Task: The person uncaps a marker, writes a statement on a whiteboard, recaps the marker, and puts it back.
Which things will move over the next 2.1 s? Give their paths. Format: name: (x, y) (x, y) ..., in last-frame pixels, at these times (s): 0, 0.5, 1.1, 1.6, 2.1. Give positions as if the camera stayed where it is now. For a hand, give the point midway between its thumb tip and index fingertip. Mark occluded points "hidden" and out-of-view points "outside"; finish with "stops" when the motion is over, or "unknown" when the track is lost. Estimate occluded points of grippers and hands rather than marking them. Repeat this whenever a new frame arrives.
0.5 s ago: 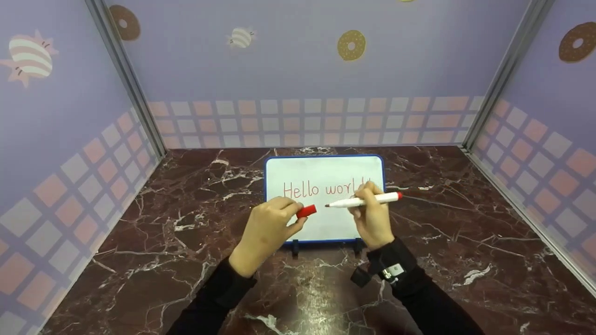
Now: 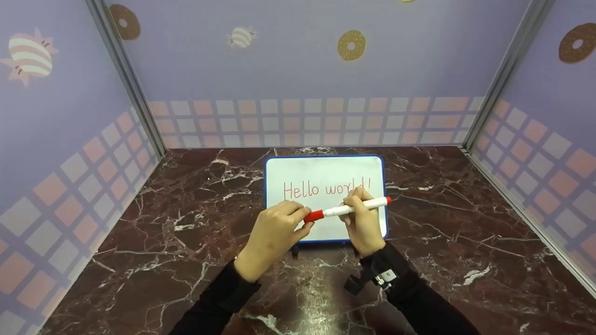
white marker with red end: (357, 207) (356, 208) (356, 206) (349, 202) (332, 195)
red marker cap: (314, 216) (318, 216) (318, 211) (313, 206) (301, 198)
left hand: (306, 214) (311, 213) (313, 209) (307, 203) (297, 195)
right hand: (347, 200) (343, 201) (341, 199) (336, 190) (325, 192)

